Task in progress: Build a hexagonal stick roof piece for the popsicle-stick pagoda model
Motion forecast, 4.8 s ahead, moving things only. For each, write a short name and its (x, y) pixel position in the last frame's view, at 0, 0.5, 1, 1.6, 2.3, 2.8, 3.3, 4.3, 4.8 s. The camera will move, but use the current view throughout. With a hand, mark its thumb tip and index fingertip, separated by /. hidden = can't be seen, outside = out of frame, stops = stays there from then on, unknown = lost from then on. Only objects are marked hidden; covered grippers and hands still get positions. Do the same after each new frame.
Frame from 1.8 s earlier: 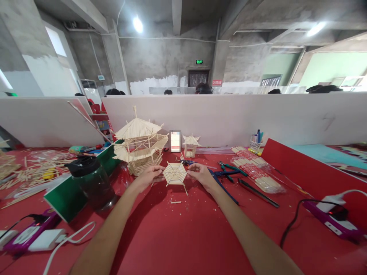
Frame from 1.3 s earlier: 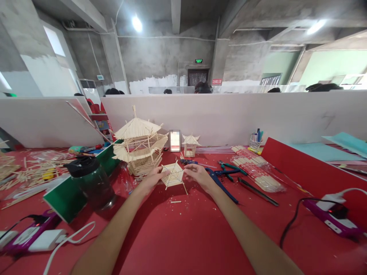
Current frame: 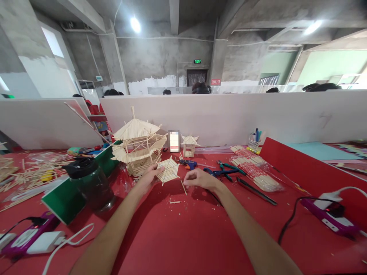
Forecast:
flat hexagonal stick panel: (167, 170) (167, 169) (166, 167) (172, 168) (167, 169) (171, 180) (173, 178) (172, 182) (174, 182)
thin wooden stick: (183, 188) (183, 188) (183, 188) (183, 188) (183, 188) (183, 188) (183, 188) (184, 179) (183, 181)
left hand: (167, 168)/(165, 167) (166, 166)/(165, 166) (166, 166)/(164, 165) (170, 167)/(169, 166) (166, 166)/(162, 165) (172, 174)/(173, 174) (169, 174)/(169, 172) (169, 182)/(172, 178) (169, 180)/(174, 178)
right hand: (184, 185)/(185, 187) (184, 190)/(183, 186) (183, 190)/(184, 193) (178, 177)/(179, 179) (188, 189)/(194, 195) (180, 182)/(181, 181) (181, 180)/(183, 181) (190, 183)/(186, 181) (183, 181)/(182, 183)

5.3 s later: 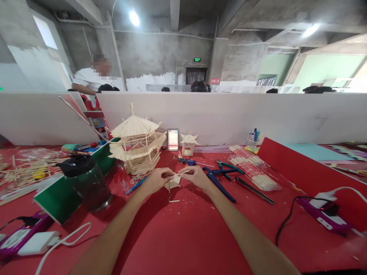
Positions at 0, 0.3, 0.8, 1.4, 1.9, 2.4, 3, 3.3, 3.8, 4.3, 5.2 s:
thin wooden stick: (181, 173) (177, 175) (175, 179) (177, 177) (176, 186) hidden hidden hidden hidden hidden hidden
left hand: (174, 177)/(175, 177) (172, 174)/(172, 176) (168, 179)/(168, 182) (166, 173)/(167, 177) (161, 172)/(158, 176) (168, 186)/(170, 181) (168, 186)/(170, 181) (168, 186)/(170, 181) (169, 186)/(169, 181) (168, 186)/(169, 181) (173, 188)/(170, 180)
right hand: (179, 175)/(178, 174) (177, 177)/(176, 178) (178, 182)/(175, 182) (180, 179)/(177, 180) (181, 184)/(179, 185) (179, 185)/(177, 187) stops

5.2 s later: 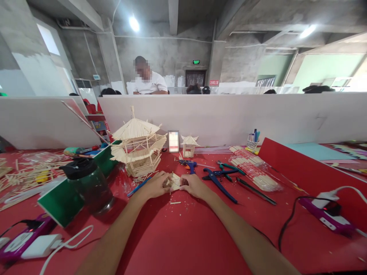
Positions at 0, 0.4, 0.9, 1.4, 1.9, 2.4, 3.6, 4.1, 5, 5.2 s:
left hand: (175, 190)/(172, 182) (173, 190)/(171, 182) (170, 190)/(172, 182) (173, 189)/(173, 182) (170, 188)/(175, 181) (166, 187)/(174, 183) (171, 189)/(174, 180) (170, 188)/(173, 181) (148, 177)/(156, 174) (147, 176)/(154, 174)

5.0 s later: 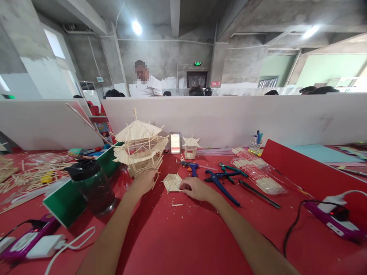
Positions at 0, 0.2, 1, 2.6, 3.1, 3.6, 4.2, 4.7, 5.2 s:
large two-tier stick pagoda model: (140, 148) (140, 148) (140, 148) (140, 148) (140, 148) (141, 147) (164, 121) (164, 129) (165, 140)
left hand: (150, 178)/(158, 175) (149, 178)/(156, 176) (157, 180)/(161, 179) (154, 179)/(155, 180) (138, 177)/(135, 174) (139, 173)/(137, 167) (161, 168)/(162, 161) (160, 163)/(162, 158) (159, 141)/(159, 136)
right hand: (185, 191)/(180, 190) (184, 191)/(180, 191) (183, 192)/(179, 191) (181, 186)/(179, 185) (152, 164)/(152, 162) (151, 155)/(151, 159) (182, 131)/(182, 140) (186, 131)/(186, 137) unknown

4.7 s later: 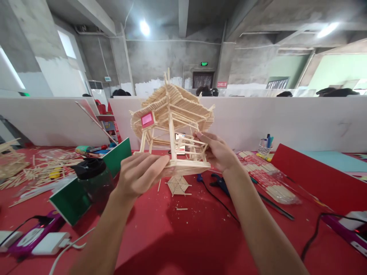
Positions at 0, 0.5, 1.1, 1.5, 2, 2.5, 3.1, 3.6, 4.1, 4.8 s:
large two-tier stick pagoda model: (172, 130) (173, 141) (176, 139) (185, 131) (184, 133) (185, 130) (185, 130) (183, 136) (182, 136) (184, 129)
left hand: (167, 165)/(169, 161) (167, 142)/(166, 137) (161, 149)/(159, 146) (157, 156)/(158, 157) (157, 156)/(158, 156) (160, 156)/(159, 158) (173, 158)/(176, 158) (175, 150)/(184, 152) (175, 146)/(187, 147) (175, 154)/(184, 154)

